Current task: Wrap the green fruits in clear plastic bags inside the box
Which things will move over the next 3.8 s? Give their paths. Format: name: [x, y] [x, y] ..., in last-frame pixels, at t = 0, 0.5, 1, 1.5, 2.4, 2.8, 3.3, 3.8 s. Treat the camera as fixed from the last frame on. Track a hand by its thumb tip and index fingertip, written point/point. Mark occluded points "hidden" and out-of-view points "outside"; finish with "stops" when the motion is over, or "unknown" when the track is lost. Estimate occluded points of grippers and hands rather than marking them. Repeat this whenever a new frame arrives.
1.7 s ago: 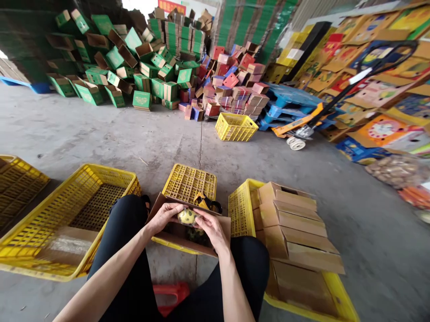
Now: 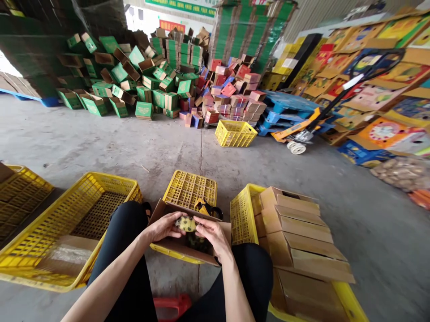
left hand: [182, 211]/[187, 215] [182, 220]/[186, 213] [186, 227]/[189, 214] [186, 228]/[189, 216] [184, 215]/[187, 219] [184, 216]/[186, 219] [181, 211]/[184, 213] [183, 218]/[185, 209]
right hand: [196, 226]/[194, 218] [200, 222]/[200, 209] [197, 224]/[197, 218] [196, 224]/[197, 222] [195, 225]/[195, 229] [198, 221]/[195, 218] [199, 224]/[200, 218] [196, 225]/[200, 223]

